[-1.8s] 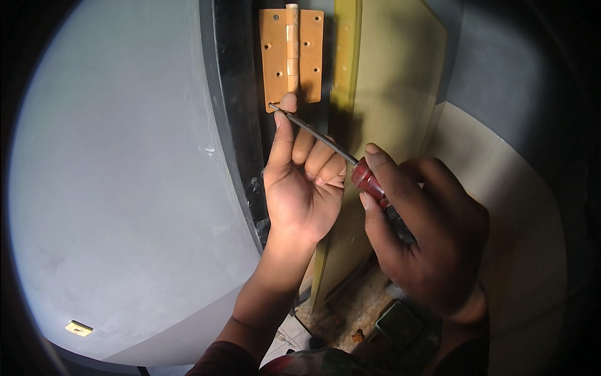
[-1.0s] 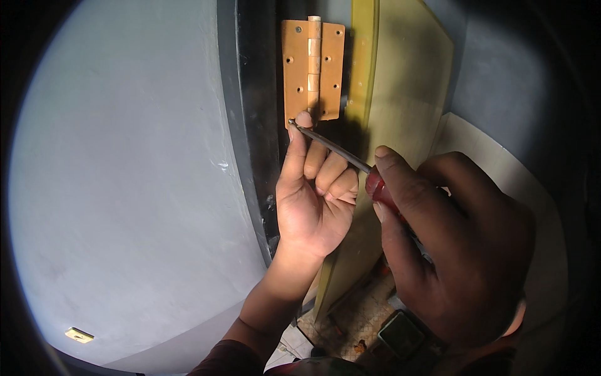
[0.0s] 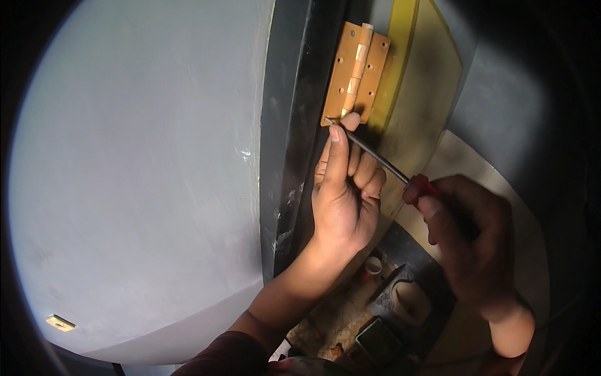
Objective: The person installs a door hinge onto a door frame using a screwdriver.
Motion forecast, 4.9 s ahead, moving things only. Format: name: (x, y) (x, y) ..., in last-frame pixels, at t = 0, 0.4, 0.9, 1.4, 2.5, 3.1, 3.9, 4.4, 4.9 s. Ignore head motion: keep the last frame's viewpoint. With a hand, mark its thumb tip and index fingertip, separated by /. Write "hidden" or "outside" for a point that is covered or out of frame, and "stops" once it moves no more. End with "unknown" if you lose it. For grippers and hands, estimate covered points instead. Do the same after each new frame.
red and black screwdriver: (415, 188) (409, 190) (419, 186) (412, 178) (411, 165) (413, 165) (411, 165) (409, 171) (401, 170)
left hand: (328, 129)/(356, 115) (327, 129)/(353, 119) (354, 134)/(377, 124) (334, 128)/(367, 128) (332, 121)/(361, 119) (351, 127)/(377, 125) (350, 123)/(374, 132) (340, 124)/(371, 129) (333, 121)/(362, 126)
right hand: (423, 216)/(425, 193) (430, 228)/(438, 196) (435, 218)/(443, 180) (438, 213)/(435, 178) (436, 205)/(440, 177) (442, 198)/(443, 185) (433, 209)/(438, 170) (429, 213)/(433, 181) (420, 230)/(428, 173)

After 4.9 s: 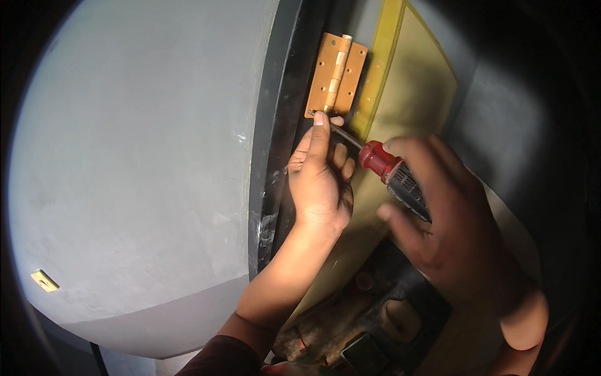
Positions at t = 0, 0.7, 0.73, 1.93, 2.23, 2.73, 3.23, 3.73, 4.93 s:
red and black screwdriver: (370, 154) (374, 154) (373, 150) (363, 151) (380, 150) (382, 166) (388, 161) (394, 150) (386, 162)
left hand: (315, 115)/(340, 120) (337, 126)/(361, 133) (336, 125)/(361, 132) (338, 124)/(365, 142) (356, 123)/(377, 138) (378, 130)/(390, 148) (393, 130)/(393, 163) (392, 135)/(401, 154) (389, 135)/(395, 164)
right hand: (386, 206)/(391, 151) (381, 176)/(395, 157) (378, 171)/(395, 156) (376, 167)/(375, 182) (402, 188)/(410, 162) (386, 195)/(395, 161) (412, 187)/(408, 152) (408, 185)/(406, 138) (388, 204)/(396, 153)

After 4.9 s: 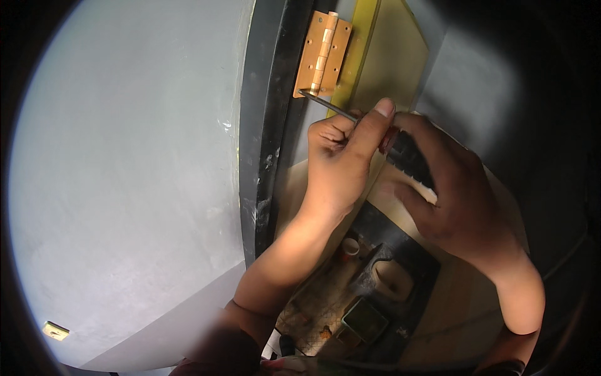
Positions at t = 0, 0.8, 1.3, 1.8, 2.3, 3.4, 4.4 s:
red and black screwdriver: (383, 136) (384, 121) (366, 140) (378, 124) (385, 157) hidden hidden
left hand: (384, 110)/(391, 137) (357, 100)/(385, 121) (341, 108)/(371, 141) (274, 304)/(282, 314) (309, 310)/(315, 315) (254, 358)/(262, 359) (283, 319)/(285, 309)
right hand: (389, 177)/(394, 128) (384, 131)/(391, 153) (374, 153)/(385, 143) (389, 143)/(390, 133) (399, 161)/(376, 176) (311, 312)/(314, 310) (324, 285)/(323, 283)

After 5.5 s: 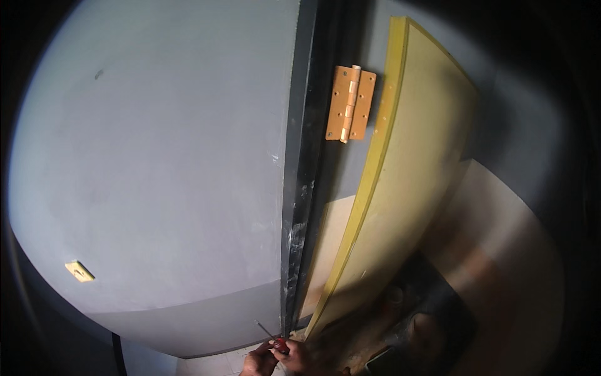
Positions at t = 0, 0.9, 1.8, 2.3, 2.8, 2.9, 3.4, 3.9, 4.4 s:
red and black screwdriver: (279, 344) (365, 257) (362, 127) hidden hidden hidden (373, 112) (370, 111) (406, 176)
copper-coloured door hinge: (350, 103) (350, 103) (350, 103) (349, 109) (347, 114) (347, 115) (347, 101) stops
left hand: (266, 344)/(276, 338) (264, 266)/(260, 258) (296, 134)/(285, 106) unknown
right hand: (270, 350)/(272, 343) (337, 256)/(338, 249) (340, 113)/(344, 112) unknown

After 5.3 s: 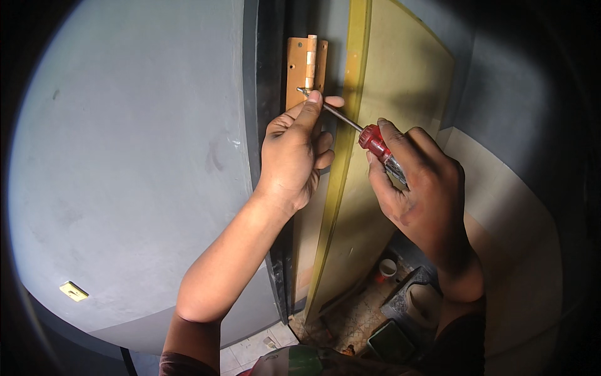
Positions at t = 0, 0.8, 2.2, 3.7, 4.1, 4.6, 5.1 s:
red and black screwdriver: (371, 137) (369, 137) (379, 120) (381, 113) (375, 115) (369, 122) (370, 106)
small metal screw: (302, 90) (301, 91) (304, 91) (305, 90) (300, 90) (298, 91) (286, 89)
left hand: (313, 91)/(341, 105) (313, 92)/(341, 104) (321, 88)/(341, 92) (315, 87)/(335, 90) (322, 91)/(342, 94) (313, 88)/(335, 100) (328, 89)/(357, 92)
right hand: (379, 157)/(383, 126) (376, 153)/(381, 143) (406, 139)/(411, 126) (399, 136)/(403, 104) (389, 128)/(404, 107) (392, 154)/(394, 122) (384, 112)/(400, 107)

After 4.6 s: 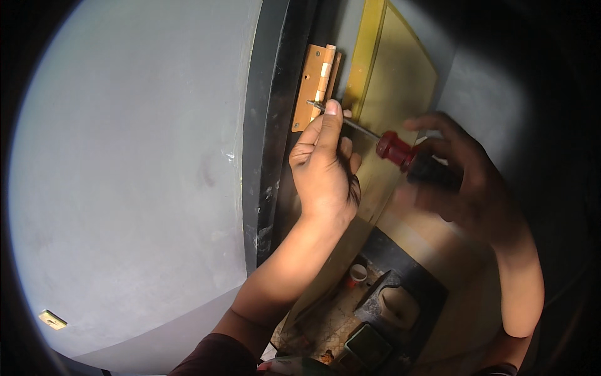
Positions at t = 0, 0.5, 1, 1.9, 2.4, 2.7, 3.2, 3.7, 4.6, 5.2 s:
red and black screwdriver: (389, 145) (392, 129) (391, 134) (395, 135) (382, 146) (388, 147) (378, 147) (378, 138) (377, 126) (390, 131)
small metal screw: (314, 102) (311, 100) (311, 102) (315, 103) (312, 102) (317, 103) (312, 101) (324, 105) (326, 109) (315, 104)
left hand: (329, 101)/(349, 116) (347, 105)/(374, 111) (333, 109)/(359, 108) (344, 109)/(368, 113) (328, 110)/(347, 110) (330, 106)/(352, 111) (319, 99)/(345, 113) (330, 109)/(350, 112) (326, 100)/(348, 103) (345, 101)/(358, 106)
right hand: (416, 181)/(414, 148) (416, 140)/(419, 132) (416, 138)/(407, 154) (408, 158)/(409, 129) (390, 180)/(395, 155) (397, 153)/(392, 157) (393, 179)/(400, 151) (404, 178)/(405, 143) (403, 148)/(407, 122) (408, 163)/(413, 124)

